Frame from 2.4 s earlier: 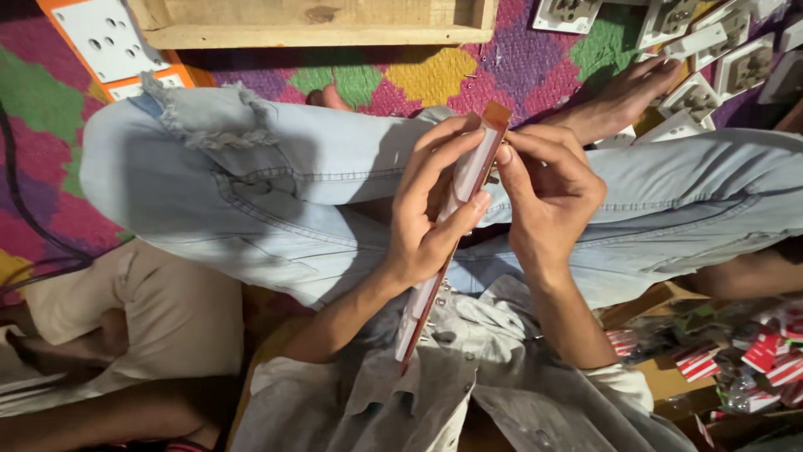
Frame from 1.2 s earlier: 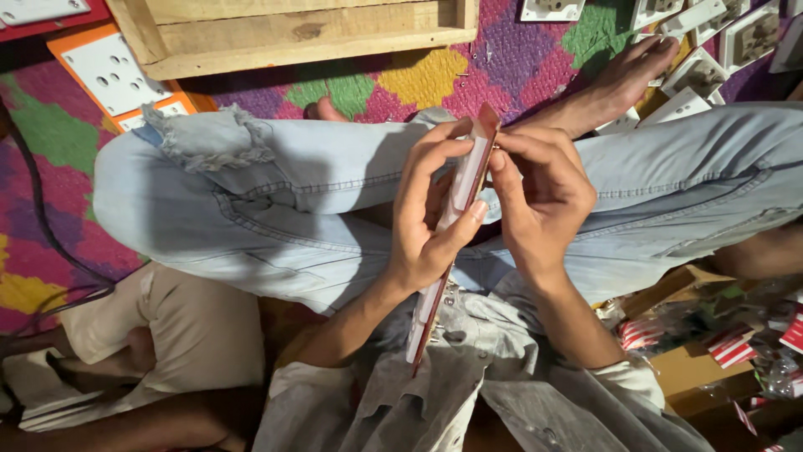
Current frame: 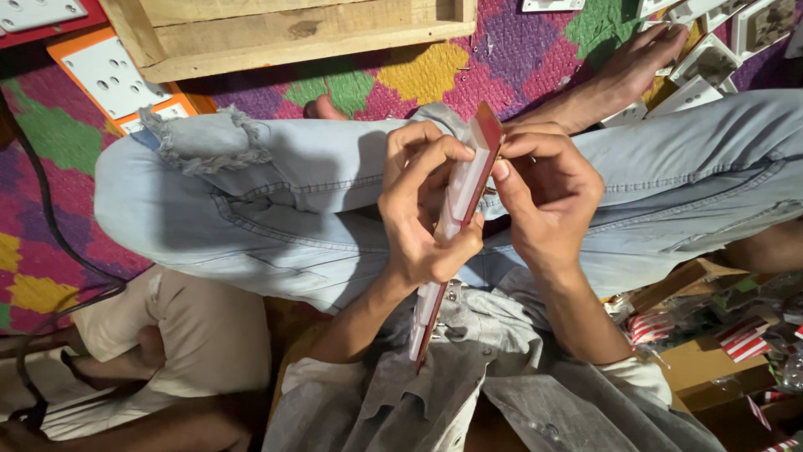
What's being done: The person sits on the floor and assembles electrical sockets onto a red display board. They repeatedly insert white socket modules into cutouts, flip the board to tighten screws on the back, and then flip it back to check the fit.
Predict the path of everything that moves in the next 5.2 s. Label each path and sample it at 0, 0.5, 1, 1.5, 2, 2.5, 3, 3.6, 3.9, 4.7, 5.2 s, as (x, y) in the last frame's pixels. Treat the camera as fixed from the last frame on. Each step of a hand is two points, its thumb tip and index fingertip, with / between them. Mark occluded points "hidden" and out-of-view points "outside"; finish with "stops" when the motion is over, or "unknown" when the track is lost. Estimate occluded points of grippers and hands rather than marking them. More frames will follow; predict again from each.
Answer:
red switchboard with four white modules: (454, 234) (456, 248) (536, 178) (557, 145) (354, 9) outside outside outside outside outside outside
left hand: (470, 227)/(466, 168) (472, 227)/(468, 163) (554, 160)/(553, 84) (578, 127)/(575, 47) outside outside outside outside outside outside outside
right hand: (499, 170)/(510, 157) (501, 167)/(511, 154) (585, 96)/(597, 82) (614, 49)/(613, 54) outside outside outside outside outside outside outside

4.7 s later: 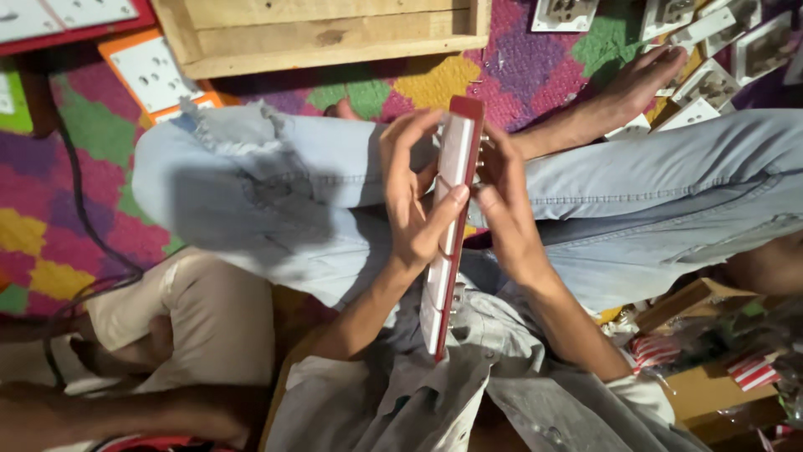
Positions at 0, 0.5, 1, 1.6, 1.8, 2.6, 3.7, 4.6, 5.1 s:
red switchboard with four white modules: (449, 229) (410, 209) (41, 311) (104, 313) (114, 331) (121, 331) outside (211, 338) (47, 129)
left hand: (467, 191)/(435, 123) (387, 150)/(315, 75) outside (77, 281)/(82, 248) (90, 300)/(89, 264) (102, 296)/(94, 262) outside (141, 347)/(89, 289) (45, 234)/(165, 188)
right hand: (486, 185)/(495, 125) (423, 202)/(425, 152) (86, 300)/(108, 278) (217, 156)/(207, 145) (218, 172)/(221, 166) (177, 269)/(174, 264) (74, 294)/(97, 273) (227, 339)/(238, 285) (313, 53)/(313, 34)

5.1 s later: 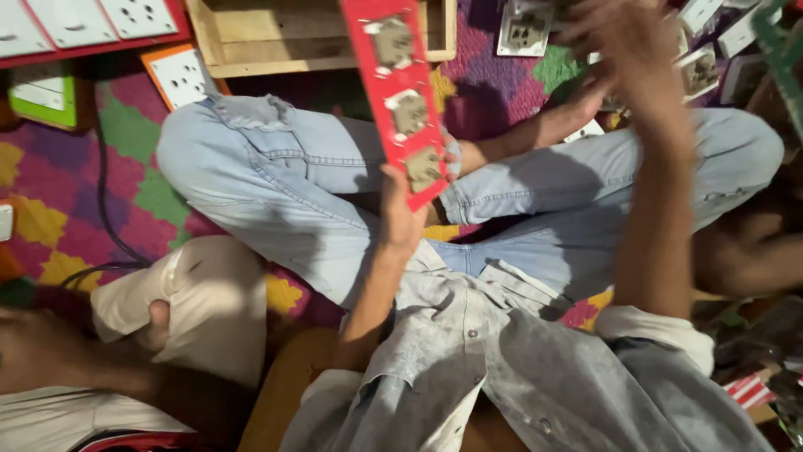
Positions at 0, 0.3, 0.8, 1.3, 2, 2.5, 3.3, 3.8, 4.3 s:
red switchboard with four white modules: (397, 78) (397, 97) (434, 131) (389, 101) (296, 45) (242, 31) (221, 33) (239, 49) (220, 24)
left hand: (380, 153)/(441, 131) (364, 168)/(440, 130) (402, 187)/(461, 159) (358, 159)/(406, 130) (265, 115)/(329, 91) (214, 113)/(277, 88) (192, 118)/(246, 91) (208, 128)/(264, 102) (193, 109)/(259, 82)
right hand: (599, 25)/(585, 18) (466, 93)/(462, 84) (490, 104)/(501, 98) (441, 156)/(440, 140) (362, 116)/(351, 99) (307, 126)/(300, 101) (292, 126)/(283, 99) (319, 139)/(300, 112) (288, 125)/(300, 82)

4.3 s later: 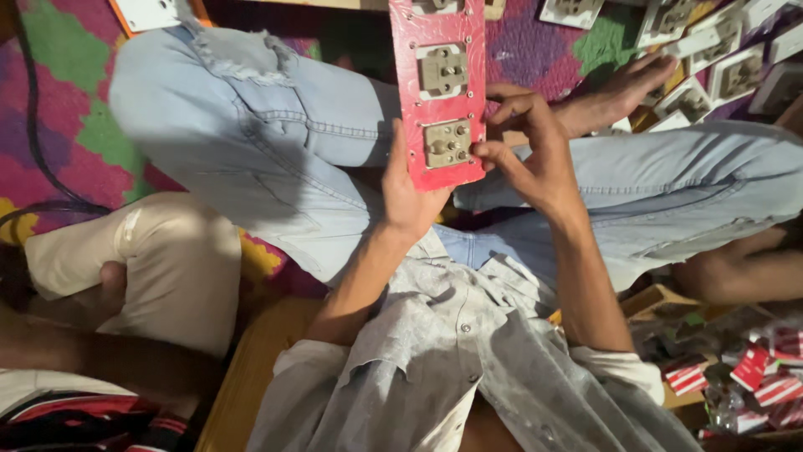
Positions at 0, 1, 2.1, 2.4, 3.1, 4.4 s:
red switchboard with four white modules: (439, 45) (295, 68) (394, 147) (399, 154) (403, 151) (550, 366)
left hand: (392, 120)/(457, 102) (367, 144)/(362, 110) (448, 213)/(438, 190) (452, 219)/(442, 193) (454, 211)/(446, 186) (531, 421)/(555, 304)
right hand: (476, 145)/(497, 109) (418, 102)/(415, 93) (486, 228)/(487, 227) (483, 233)/(489, 230) (478, 220)/(494, 203) outside/(702, 327)

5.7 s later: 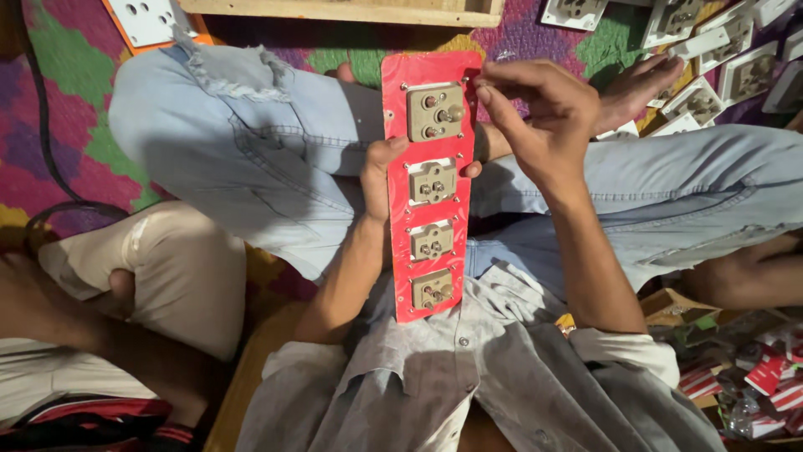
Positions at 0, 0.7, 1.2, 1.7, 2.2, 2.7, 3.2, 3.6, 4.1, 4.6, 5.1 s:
red switchboard with four white modules: (430, 188) (447, 152) (438, 127) (414, 115) (389, 103) (349, 41) (334, 135) (574, 100) outside outside hidden
left hand: (404, 109)/(482, 93) (422, 72)/(508, 47) (402, 44)/(500, 9) (369, 42)/(458, 0) (339, 30)/outside outside outside outside outside outside outside
right hand: (484, 93)/(489, 78) (489, 45)/(494, 24) (480, 42)/(492, 18) (460, 23)/(477, 0) (448, 14)/outside outside outside outside/(666, 125) outside unknown

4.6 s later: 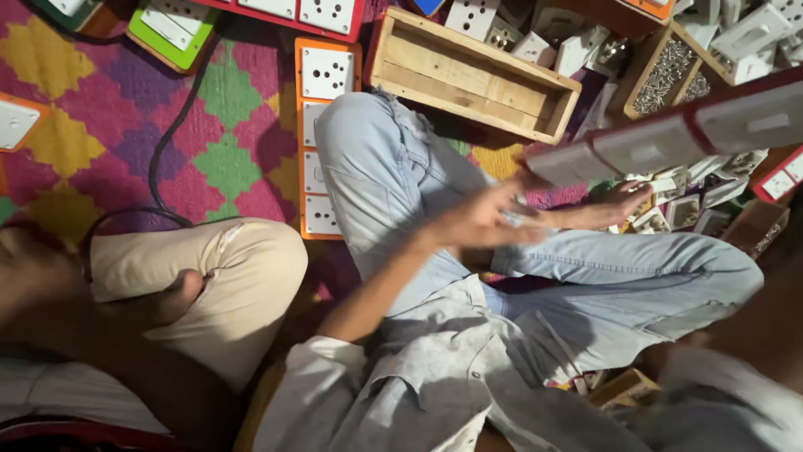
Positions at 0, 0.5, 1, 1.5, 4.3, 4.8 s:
red switchboard with four white modules: (684, 136) (517, 112) outside outside hidden hidden
red plate with one socket and three empty cutouts: hidden hidden hidden hidden (465, 44) (497, 77)
left hand: (544, 238)/(560, 168) (592, 190)/(605, 171) (598, 105)/(601, 111) (588, 67)/(586, 81) (541, 135)/(571, 97) unknown
right hand: (763, 139)/outside (418, 112)/(421, 75) (361, 9)/outside outside (498, 202)/(524, 171) (530, 221)/(565, 181)

